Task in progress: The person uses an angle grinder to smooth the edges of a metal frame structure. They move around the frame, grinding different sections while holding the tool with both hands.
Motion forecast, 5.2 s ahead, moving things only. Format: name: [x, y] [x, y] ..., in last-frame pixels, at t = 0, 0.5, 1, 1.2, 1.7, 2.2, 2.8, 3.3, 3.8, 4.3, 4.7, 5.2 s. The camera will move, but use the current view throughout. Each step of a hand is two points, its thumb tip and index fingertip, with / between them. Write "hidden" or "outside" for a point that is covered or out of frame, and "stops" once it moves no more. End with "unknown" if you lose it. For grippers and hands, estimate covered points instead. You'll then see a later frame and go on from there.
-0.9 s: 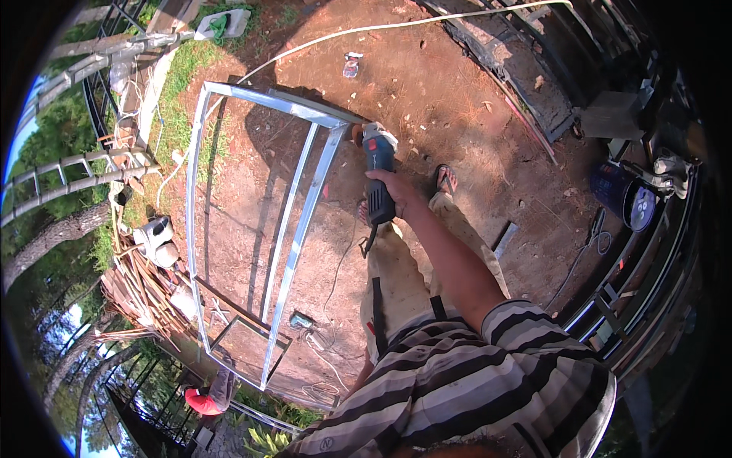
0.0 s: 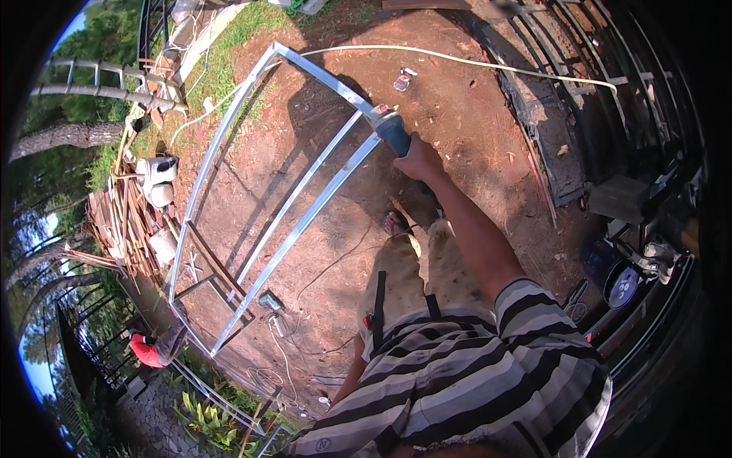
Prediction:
blue and grey angle grinder: [397, 137] [389, 114] [388, 107] [392, 104] [390, 103] [391, 100] [392, 99] [383, 98] [379, 98] [381, 95] stops
left hand: [373, 328]/[374, 328] [401, 309]/[402, 306] [385, 299]/[388, 297] [347, 281]/[353, 278] [305, 222]/[318, 231] [312, 226]/[323, 234] [314, 225]/[323, 234] [309, 224]/[316, 231] stops
right hand: [397, 162]/[413, 142] [388, 131]/[401, 111] [391, 129]/[403, 109] [392, 127]/[405, 112] [390, 125]/[403, 106] [395, 121]/[405, 103] [395, 120]/[404, 101] [393, 121]/[398, 99] [391, 120]/[394, 94] [393, 116]/[398, 94] stops

